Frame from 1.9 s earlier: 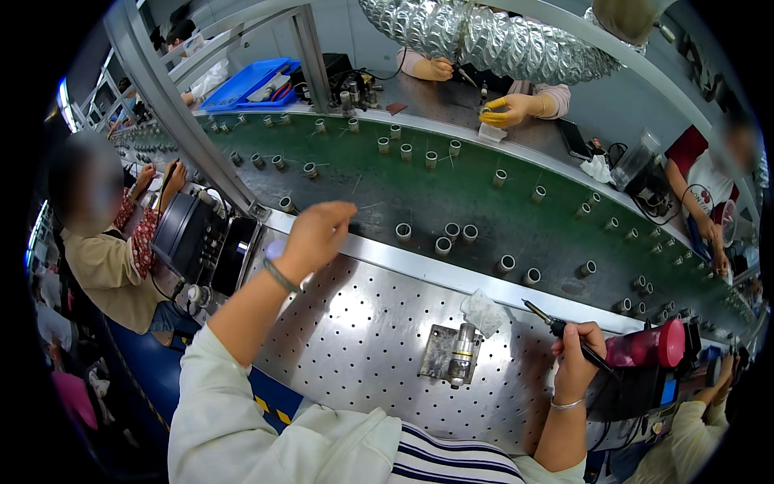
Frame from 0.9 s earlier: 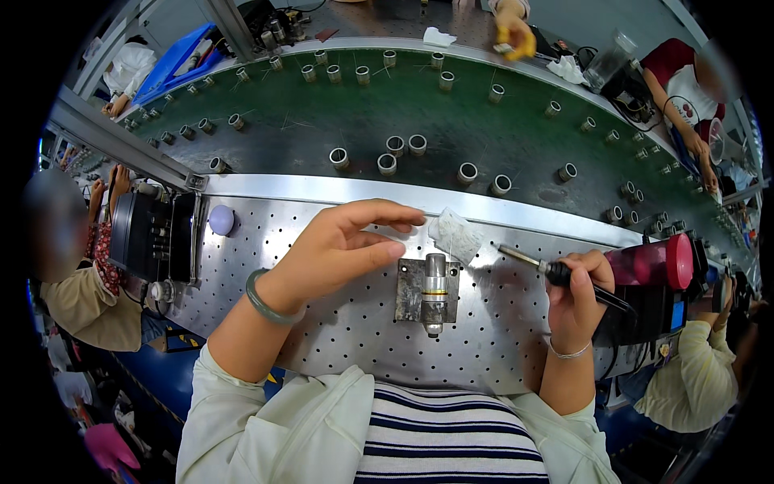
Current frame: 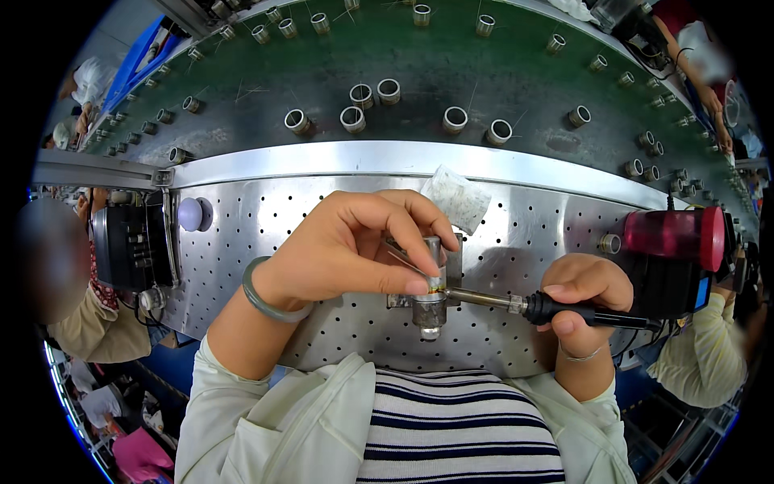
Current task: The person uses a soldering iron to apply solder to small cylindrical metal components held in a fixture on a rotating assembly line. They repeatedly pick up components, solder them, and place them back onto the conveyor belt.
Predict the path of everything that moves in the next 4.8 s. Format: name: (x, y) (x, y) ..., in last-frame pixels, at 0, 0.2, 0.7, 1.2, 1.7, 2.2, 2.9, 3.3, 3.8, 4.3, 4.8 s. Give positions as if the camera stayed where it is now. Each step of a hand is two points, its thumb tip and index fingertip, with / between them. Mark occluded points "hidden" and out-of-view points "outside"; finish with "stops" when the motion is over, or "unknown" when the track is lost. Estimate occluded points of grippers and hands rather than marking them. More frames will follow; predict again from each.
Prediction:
black-handled soldering iron: (550, 309) (548, 310) (547, 308) (547, 309) (544, 311) (565, 301) (557, 304) (552, 304) (547, 306) (546, 306) (575, 291)
small metal cylinder with wire leads: (432, 281) (433, 282) (434, 280) (432, 281) (431, 281) (431, 282) (435, 281) (435, 282) (433, 281) (431, 281) (427, 227)
left hand: (420, 296)/(429, 271) (419, 300)/(423, 282) (416, 301)/(419, 283) (415, 292)/(438, 260) (428, 291)/(464, 210) (407, 279)/(448, 191) (423, 295)/(461, 208) (425, 294)/(459, 207) (423, 293)/(458, 207) (427, 292)/(456, 205) (412, 235)/(442, 156)
right hand: (545, 323)/(555, 294) (544, 326)/(556, 293) (542, 324)/(554, 292) (540, 325)/(553, 293) (537, 326)/(551, 298) (570, 316)/(578, 285) (561, 316)/(568, 286) (550, 321)/(560, 289) (540, 322)/(553, 293) (540, 324)/(552, 291) (594, 300)/(591, 275)

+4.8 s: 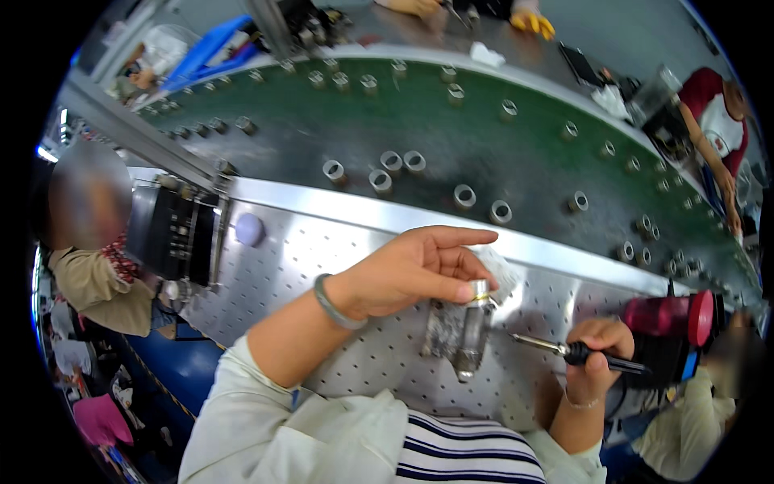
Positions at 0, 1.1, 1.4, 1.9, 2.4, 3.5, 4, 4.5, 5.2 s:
black-handled soldering iron: (580, 353) (580, 335) (580, 337) (582, 342) (583, 341) hidden (568, 277) (578, 293) (592, 297)
small metal cylinder with wire leads: (478, 293) (265, 123) stops
small metal cylinder with wire leads: (381, 181) (381, 181) (363, 180) (475, 294) (473, 334) stops
small metal cylinder with wire leads: (391, 161) (391, 161) (391, 161) (391, 161) (391, 161) (692, 431) (673, 398) (689, 425) hidden
left hand: (468, 297)/(496, 238) (360, 188)/(355, 165) (372, 191)/(359, 171) (474, 299)/(488, 282) (381, 171)/(383, 134) (673, 431)/(677, 436) (662, 393)/(661, 391) (628, 463)/(644, 457) (370, 253)/(356, 248)
right hand: (594, 360)/(594, 343) (590, 333)/(588, 325) (587, 335)/(585, 328) (591, 339)/(587, 333) (587, 338)/(588, 333) (590, 278)/(579, 275) (553, 268)/(551, 272) (558, 280)/(556, 283) (598, 289)/(595, 296)

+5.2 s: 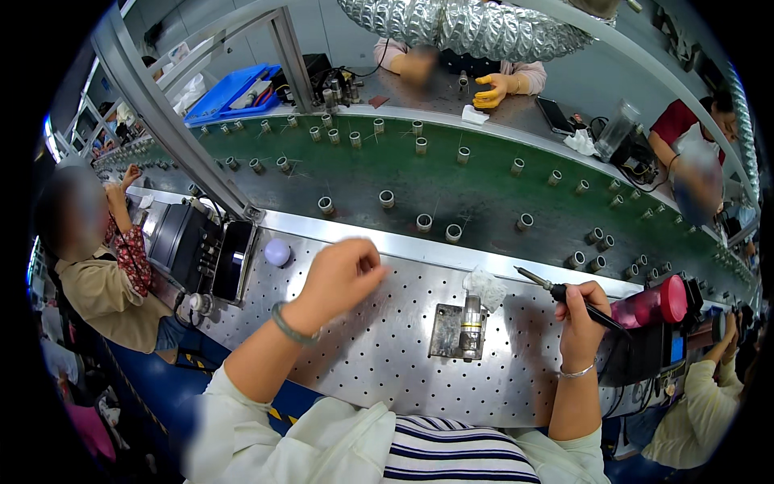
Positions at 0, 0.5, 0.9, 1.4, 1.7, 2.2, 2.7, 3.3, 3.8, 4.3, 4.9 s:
black-handled soldering iron: (567, 295) (562, 332) (547, 341) (545, 342) (546, 343) (543, 342) (543, 342) (545, 342) (542, 346) (546, 339) (544, 340)
left hand: (385, 271)/(373, 267) (463, 302)/(481, 268) (467, 324)/(486, 297) (465, 333)/(471, 317) (460, 336)/(466, 321) (461, 337)/(465, 321) (470, 324)/(494, 287) (470, 330)/(494, 286) (467, 329)/(492, 285) stops
right hand: (571, 287)/(570, 294) (570, 328)/(570, 322) (550, 345)/(553, 332) (545, 348)/(551, 332) (544, 351)/(552, 333) (542, 353)/(548, 333) (541, 353)/(548, 332) (543, 350)/(550, 333) (540, 356)/(550, 338) (546, 350)/(552, 329) (543, 347)/(549, 331)

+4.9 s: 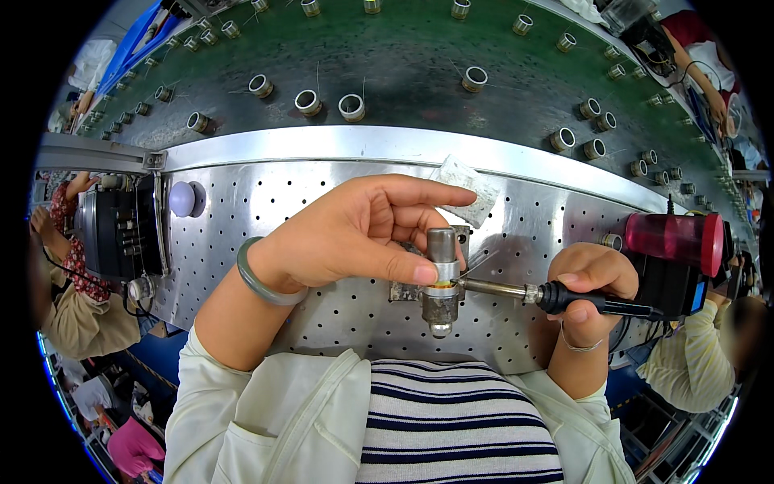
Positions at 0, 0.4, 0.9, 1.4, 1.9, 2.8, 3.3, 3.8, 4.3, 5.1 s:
black-handled soldering iron: (561, 298) (556, 304) (557, 300) (555, 303) (568, 297) (583, 261) (586, 271) (569, 304) (559, 302) (558, 303)
small metal cylinder with wire leads: (443, 275) (443, 275) (441, 276) (439, 276) (436, 277) (178, 84) stops
small metal cylinder with wire leads: (261, 86) (261, 86) (261, 86) (261, 86) (261, 86) (261, 86) (429, 217) (456, 280) (455, 278) (452, 275)
left hand: (433, 283)/(469, 200) (431, 285)/(468, 199) (433, 286)/(466, 197) (432, 288)/(464, 195) (431, 293)/(469, 201) (232, 101)/(247, 76) (410, 216)/(438, 184) (435, 283)/(457, 225) (433, 290)/(438, 264) (429, 298)/(436, 277)
right hand: (560, 311)/(569, 282) (553, 320)/(566, 288) (552, 315)/(567, 283) (550, 316)/(563, 287) (579, 307)/(584, 282) (595, 261)/(590, 248) (602, 270)/(595, 257) (574, 309)/(580, 288) (562, 311)/(571, 288) (557, 316)/(568, 288)

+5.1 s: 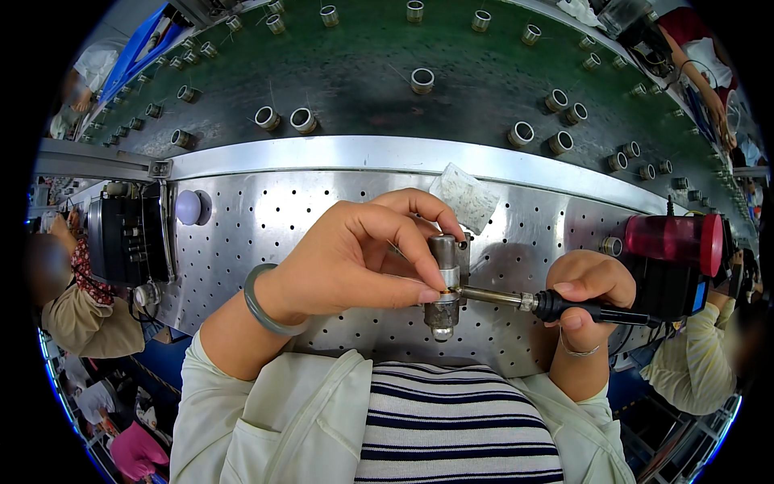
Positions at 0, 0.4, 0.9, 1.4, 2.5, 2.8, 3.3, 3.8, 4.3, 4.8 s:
black-handled soldering iron: (554, 306) (553, 308) (575, 302) (558, 298) (559, 306) (556, 307) (590, 286) (584, 281) (588, 283) (574, 299)
small metal cylinder with wire leads: (446, 280) (443, 281) (444, 282) (443, 280) (442, 282) (445, 281) (330, 90) (199, 102) (192, 91) (192, 91)
small metal cylinder with wire leads: (304, 121) (304, 121) (304, 121) (304, 121) (304, 121) (304, 121) (304, 121) (304, 121) (317, 128) (446, 284)
left hand: (427, 303)/(433, 282) (438, 285)/(470, 210) (437, 290)/(466, 197) (437, 291)/(460, 211) (438, 294)/(459, 207) (441, 294)/(459, 204) (331, 99)/(330, 51) (229, 107)/(229, 85) (318, 153)/(318, 126) (428, 276)/(454, 250)
right hand: (553, 319)/(564, 292) (550, 320)/(562, 294) (580, 315)/(586, 287) (560, 311)/(569, 283) (555, 324)/(566, 291) (552, 323)/(564, 291) (610, 293)/(603, 275) (599, 285)/(595, 266) (603, 284)/(597, 268) (581, 304)/(585, 285)

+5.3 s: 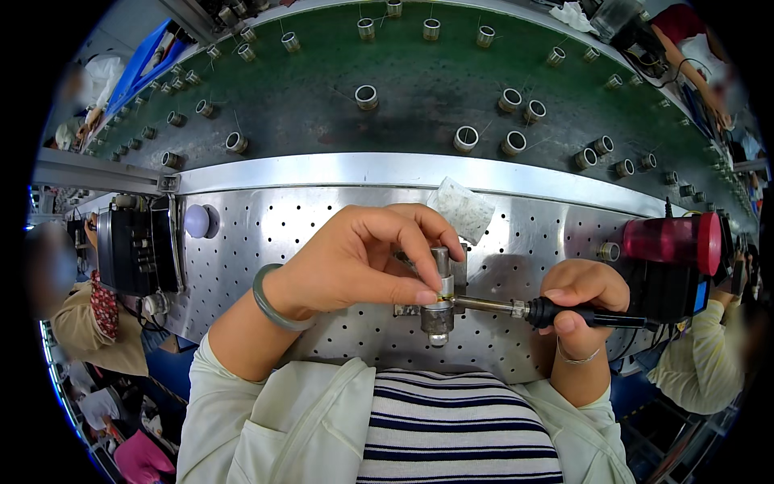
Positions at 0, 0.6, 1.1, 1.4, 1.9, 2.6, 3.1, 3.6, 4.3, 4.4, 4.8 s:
black-handled soldering iron: (548, 313) (546, 316) (546, 317) (545, 319) (560, 308) (550, 309) (544, 316) (544, 314) (539, 314) (538, 314) (562, 303)
left hand: (427, 307)/(434, 283) (423, 311)/(421, 293) (428, 292)/(465, 232) (433, 297)/(465, 219) (425, 295)/(460, 216) (427, 296)/(460, 220) (426, 299)/(460, 217) (428, 301)/(455, 215) stops
right hand: (547, 322)/(556, 298) (544, 327)/(556, 299) (541, 333)/(555, 302) (540, 333)/(553, 304) (566, 318)/(572, 292) (550, 318)/(559, 293) (540, 328)/(553, 303) (541, 328)/(553, 299) (536, 326)/(548, 300) (535, 327)/(547, 301) (571, 314)/(574, 284)

